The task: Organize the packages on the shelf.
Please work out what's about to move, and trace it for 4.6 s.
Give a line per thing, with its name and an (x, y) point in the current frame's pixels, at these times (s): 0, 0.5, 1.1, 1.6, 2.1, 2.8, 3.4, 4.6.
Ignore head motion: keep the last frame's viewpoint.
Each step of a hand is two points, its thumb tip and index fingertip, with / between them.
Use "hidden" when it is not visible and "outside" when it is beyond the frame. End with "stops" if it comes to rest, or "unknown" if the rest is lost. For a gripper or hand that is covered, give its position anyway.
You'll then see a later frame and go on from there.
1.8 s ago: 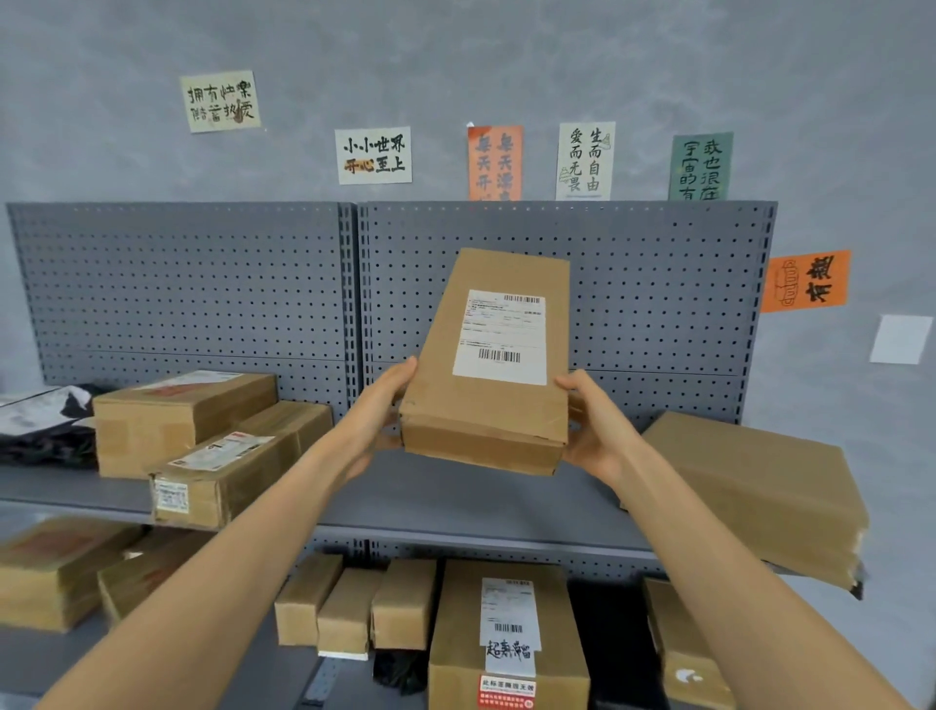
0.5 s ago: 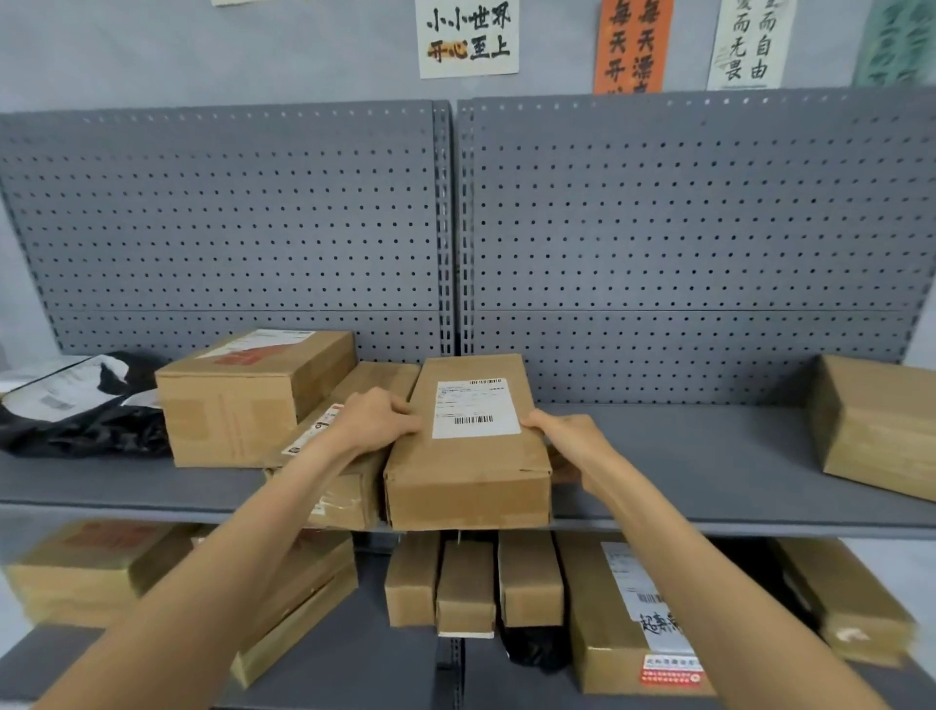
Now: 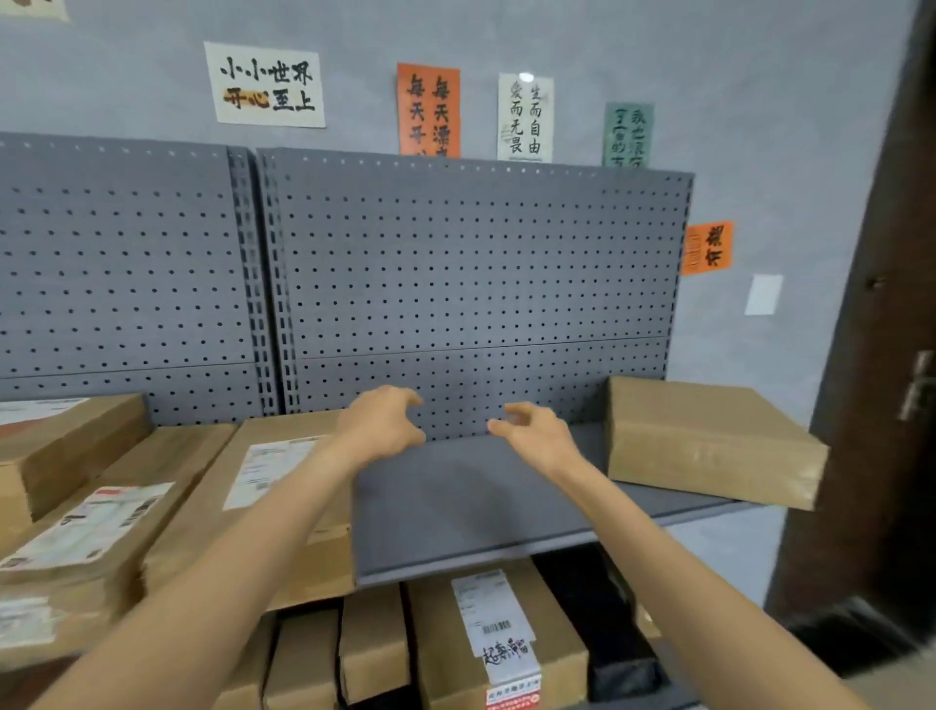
wide square cardboard box with white label: (712, 441) (678, 443) (668, 385) (591, 311) (565, 297) (577, 288) (486, 408) (461, 463)
left hand: (416, 433)/(419, 396) (669, 437)/(643, 383) (672, 434)/(666, 332) (589, 344)/(527, 296) (558, 353)/(523, 355) (500, 296)/(477, 275) (415, 384)/(395, 380) (367, 421)/(365, 388)
right hand: (488, 418)/(503, 404) (747, 435)/(749, 408) (745, 359)/(748, 344) (707, 353)/(761, 321) (645, 368)/(648, 379) (649, 310)/(645, 311) (548, 374)/(536, 391) (507, 412)/(516, 366)

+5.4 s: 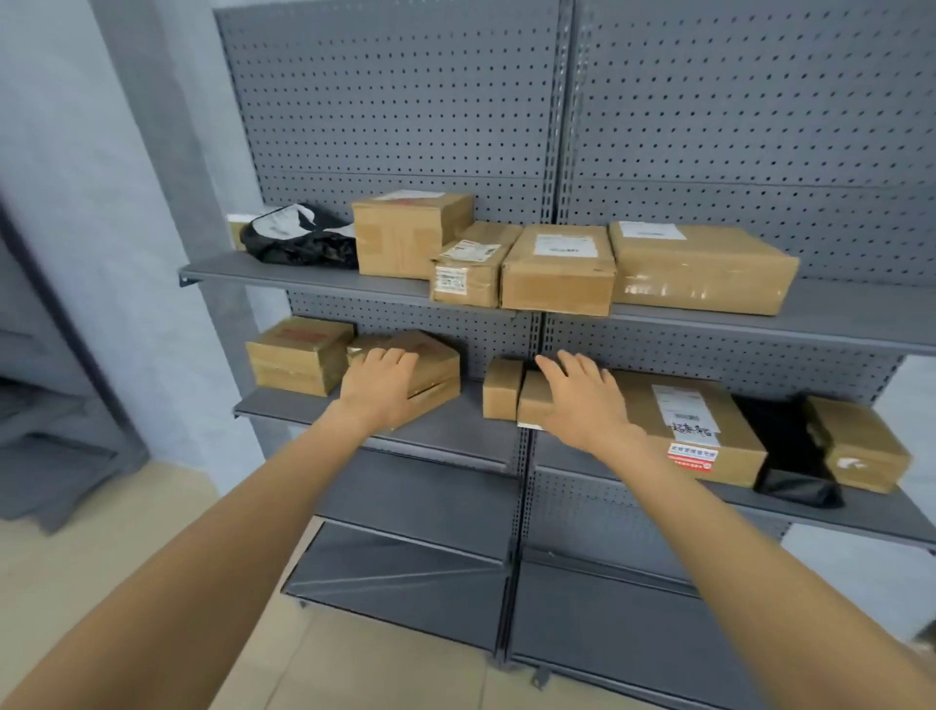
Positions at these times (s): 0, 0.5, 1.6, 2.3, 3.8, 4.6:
MAKEUP box with red and white sticker: (300, 354) (300, 354) (300, 352) (251, 355) (171, 281) (218, 357)
left hand: (415, 393)/(413, 355) (230, 398)/(241, 361) (255, 362)/(262, 342) (213, 379)/(227, 312) (62, 216)/(121, 240) (164, 351)/(174, 336)
right hand: (546, 412)/(541, 351) (342, 406)/(348, 362) (306, 359)/(322, 339) (259, 334)/(295, 319) (216, 285)/(225, 295) (240, 370)/(263, 383)

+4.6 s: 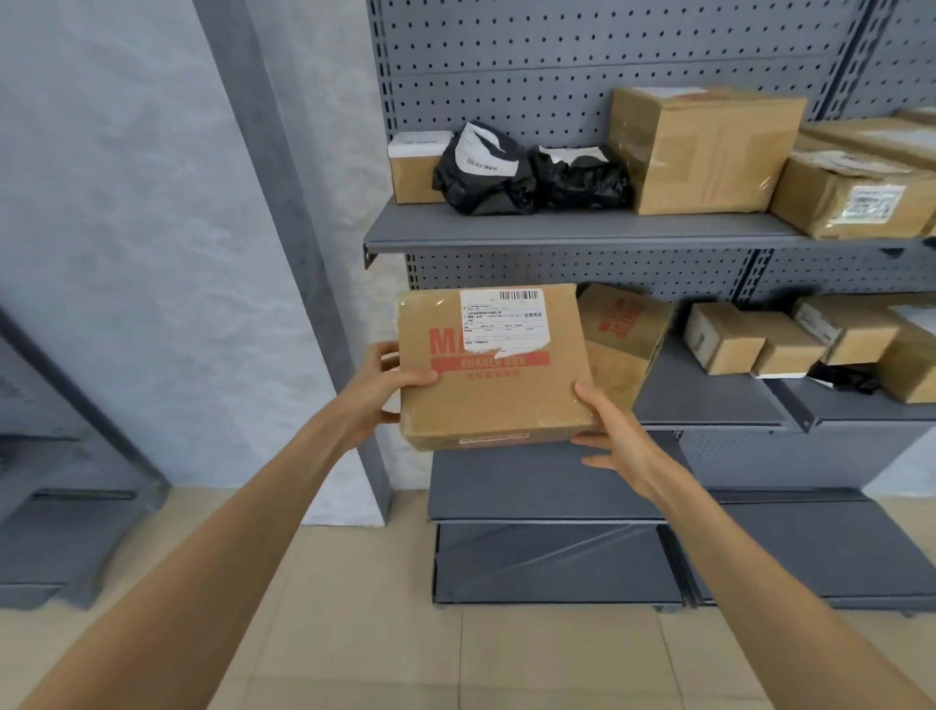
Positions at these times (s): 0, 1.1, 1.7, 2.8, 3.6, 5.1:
MAKEUP box with red and white sticker: (494, 366) (456, 330) stops
MAKEUP box with handwritten note: (626, 340) (626, 340) (609, 339) (620, 364) (623, 373) (657, 369)
left hand: (442, 373)/(409, 346) (418, 307)/(402, 297) (580, 317)/(555, 317) (560, 355)/(536, 344) (584, 320)/(578, 341) (582, 315)/(530, 334)
right hand: (574, 382)/(573, 392) (501, 313)/(517, 316) (625, 324)/(665, 318) (644, 347)/(681, 355) (600, 437)/(608, 342) (728, 363)/(687, 372)

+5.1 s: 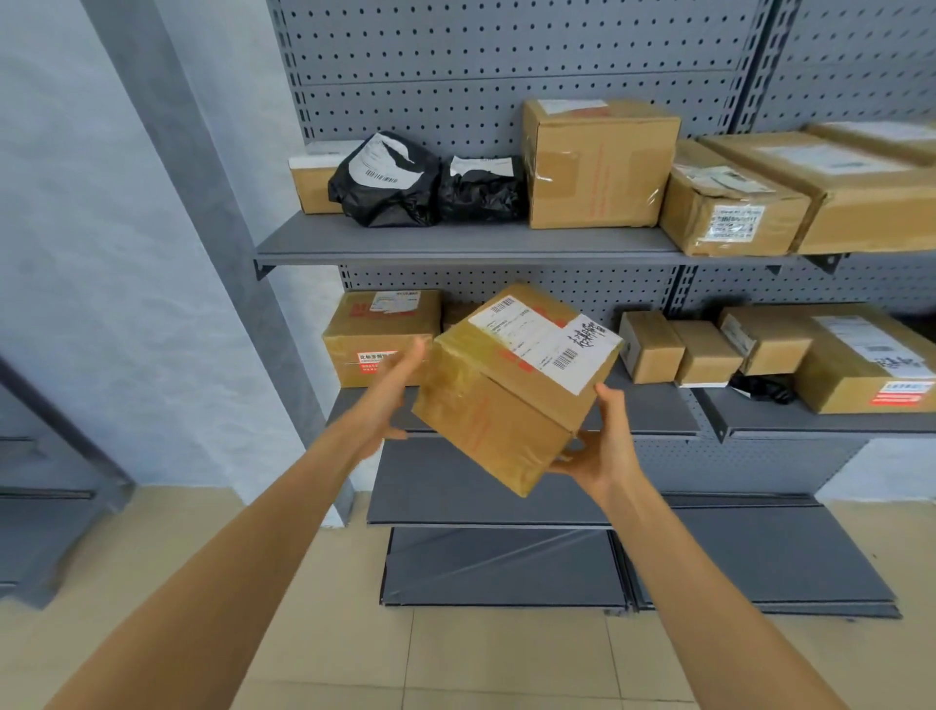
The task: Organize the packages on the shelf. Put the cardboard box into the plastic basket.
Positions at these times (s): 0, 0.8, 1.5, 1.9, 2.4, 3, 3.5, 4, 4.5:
MAKEUP box with handwritten note: (516, 385) (619, 401) hidden hidden hidden hidden hidden hidden hidden
left hand: (428, 333)/(413, 346) (536, 362)/(532, 356) outside unknown
right hand: (589, 379)/(563, 386) (754, 413)/(692, 412) unknown

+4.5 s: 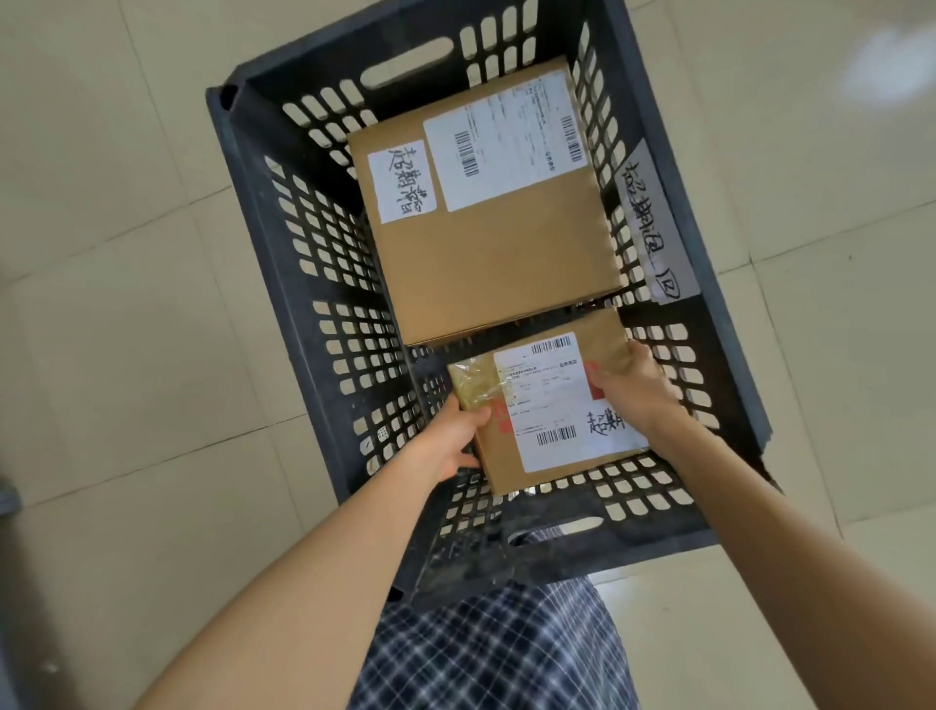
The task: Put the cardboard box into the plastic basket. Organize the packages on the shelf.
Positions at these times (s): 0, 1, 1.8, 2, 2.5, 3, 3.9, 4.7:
MAKEUP box with handwritten note: (553, 400) outside hidden hidden hidden hidden hidden hidden
left hand: (490, 410)/(479, 393) outside unknown

